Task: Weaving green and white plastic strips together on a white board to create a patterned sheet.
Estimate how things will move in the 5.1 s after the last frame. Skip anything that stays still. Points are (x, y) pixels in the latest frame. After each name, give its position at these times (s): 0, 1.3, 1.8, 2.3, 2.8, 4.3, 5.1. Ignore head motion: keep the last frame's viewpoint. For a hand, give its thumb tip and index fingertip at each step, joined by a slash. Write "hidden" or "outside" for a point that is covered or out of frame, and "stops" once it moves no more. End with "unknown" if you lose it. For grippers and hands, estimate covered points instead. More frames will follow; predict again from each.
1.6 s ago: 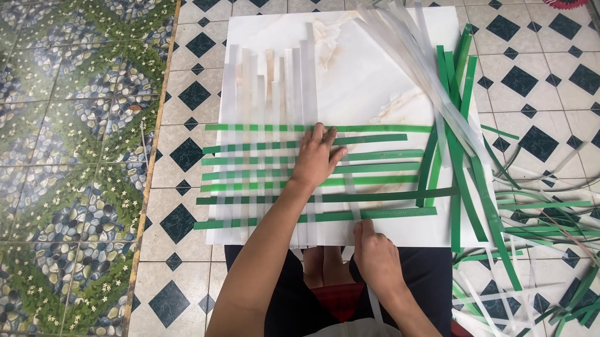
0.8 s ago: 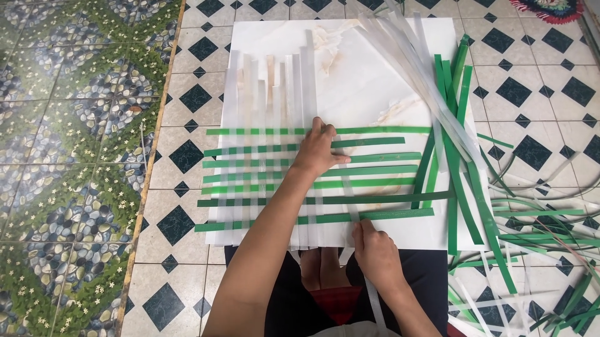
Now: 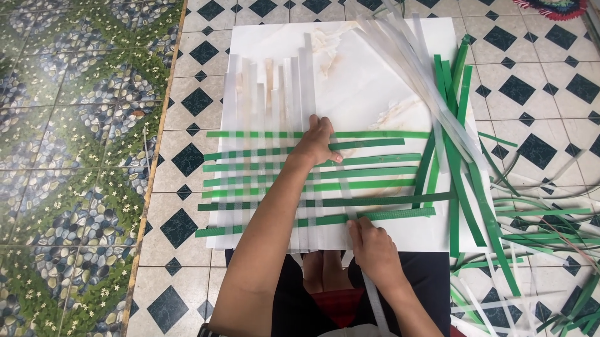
translucent white plastic strip: (356, 234) (357, 215) (346, 191) (337, 173) (332, 154) (331, 143) (329, 142)
left hand: (341, 160)/(330, 136) (305, 151)/(278, 127) (302, 150)/(278, 131) stops
right hand: (350, 226)/(359, 239) (369, 263)/(365, 275) (350, 219)/(348, 228) (347, 245)/(340, 255) (342, 252)/(334, 263) (334, 235)/(349, 247) (332, 230)/(346, 241)

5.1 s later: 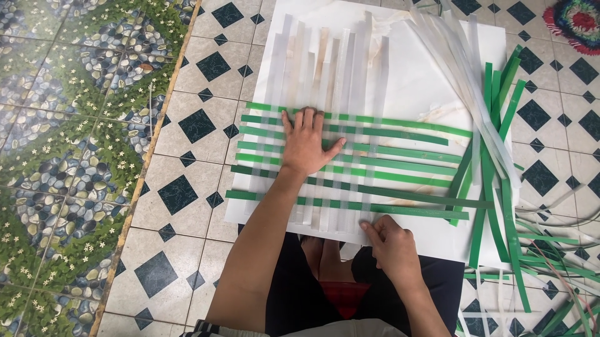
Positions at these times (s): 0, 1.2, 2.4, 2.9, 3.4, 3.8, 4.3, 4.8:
left hand: (345, 140)/(320, 117) (344, 142)/(323, 118) (345, 143)/(323, 119) (345, 143)/(323, 119) (345, 143)/(323, 118) (333, 135)/(323, 117) (234, 106)/(245, 87) (294, 140)/(281, 119)
right hand: (364, 227)/(377, 240) (357, 225)/(364, 144) (353, 224)/(361, 145) (352, 229)/(358, 147) (333, 189)/(361, 139) (324, 191)/(354, 151) (328, 186)/(356, 153) (330, 185)/(356, 153)

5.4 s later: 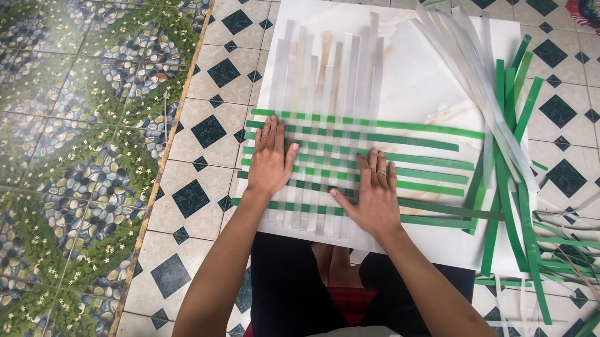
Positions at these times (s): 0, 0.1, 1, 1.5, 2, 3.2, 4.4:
right hand: (329, 192)/(360, 157) (330, 191)/(361, 157) (493, 150)/(562, 130) (484, 160)/(522, 159) (479, 159)/(502, 160) (484, 169)/(516, 145) (495, 155)/(506, 159)

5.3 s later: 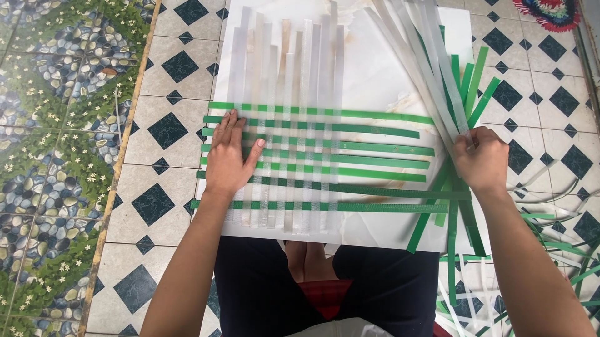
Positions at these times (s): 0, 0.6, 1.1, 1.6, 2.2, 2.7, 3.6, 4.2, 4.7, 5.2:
translucent white plastic strip: (446, 70) (453, 90) (447, 95) (586, 108) (358, 130) (349, 130) (343, 167) (335, 313) outside (415, 300)
bunch of white plastic strips: (426, 75) (434, 80) (433, 93) stops
left hand: (262, 140)/(244, 120) (262, 140)/(243, 119) (261, 140)/(243, 120) (260, 141)/(243, 121) (262, 138)/(244, 121) (262, 134)/(246, 120) (249, 132)/(259, 118) (321, 265)/(348, 282) (311, 262)/(329, 284) (327, 200)/(324, 188)
right hand: (464, 138)/(468, 144) (476, 160)/(476, 166) (473, 163)/(471, 162) (564, 158)/(554, 143) (362, 205)/(367, 188) (348, 201)/(351, 184) (382, 281)/(387, 244) outside/(368, 315) outside/(342, 309) (398, 270)/(397, 236)

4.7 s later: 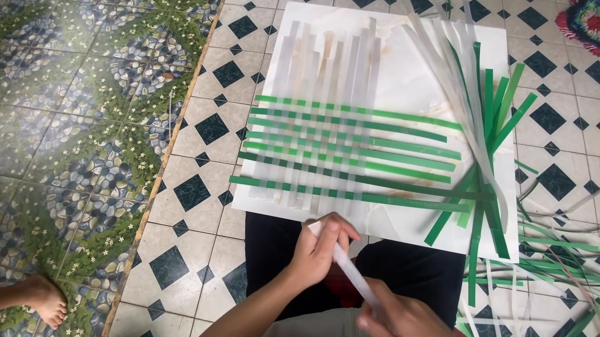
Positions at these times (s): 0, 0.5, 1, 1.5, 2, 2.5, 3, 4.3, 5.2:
translucent white plastic strip: (373, 301) (431, 278) (419, 283) (405, 279) (405, 282) (401, 280) (406, 280) (395, 279) (388, 268)
left hand: (337, 221)/(351, 247) (353, 182)/(352, 173) (356, 185)/(355, 179) (352, 187)/(363, 179) stops
right hand: (363, 312)/(360, 281) (416, 249)/(418, 220) (394, 257)/(393, 233) (383, 250)/(389, 228) (388, 244)/(393, 224) (385, 242)/(390, 221) (396, 246)/(409, 226) (389, 245)/(390, 223) (382, 225)/(383, 207)

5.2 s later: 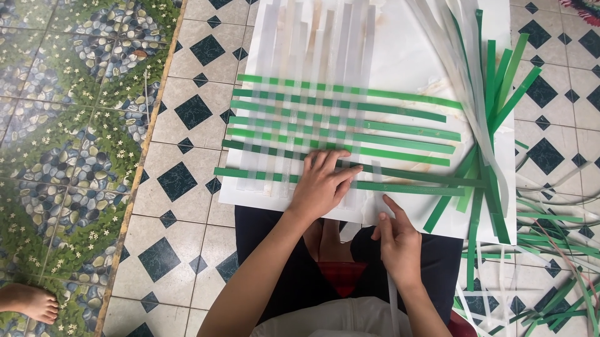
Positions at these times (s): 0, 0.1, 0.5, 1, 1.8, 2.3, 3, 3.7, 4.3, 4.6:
translucent white plastic strip: (390, 262) (390, 262) (403, 260) (405, 258) (396, 257) (401, 252) (399, 252) (389, 252) stops
left hand: (348, 177)/(360, 170) (349, 177)/(360, 170) (357, 167)/(359, 155) (360, 157)/(362, 148) (362, 156)/(364, 148) (355, 154)/(367, 148) (354, 160)/(367, 146) (373, 169)/(366, 145) (376, 168)/(365, 145) (373, 173)/(364, 144)
right hand: (383, 217)/(383, 198) (378, 215)/(382, 196) (387, 216)/(385, 186) (389, 220)/(386, 179) (384, 209)/(383, 176) (392, 222)/(402, 198) (394, 218)/(397, 211) (384, 211)/(384, 214) (380, 218)/(385, 226) (380, 218)/(385, 225)

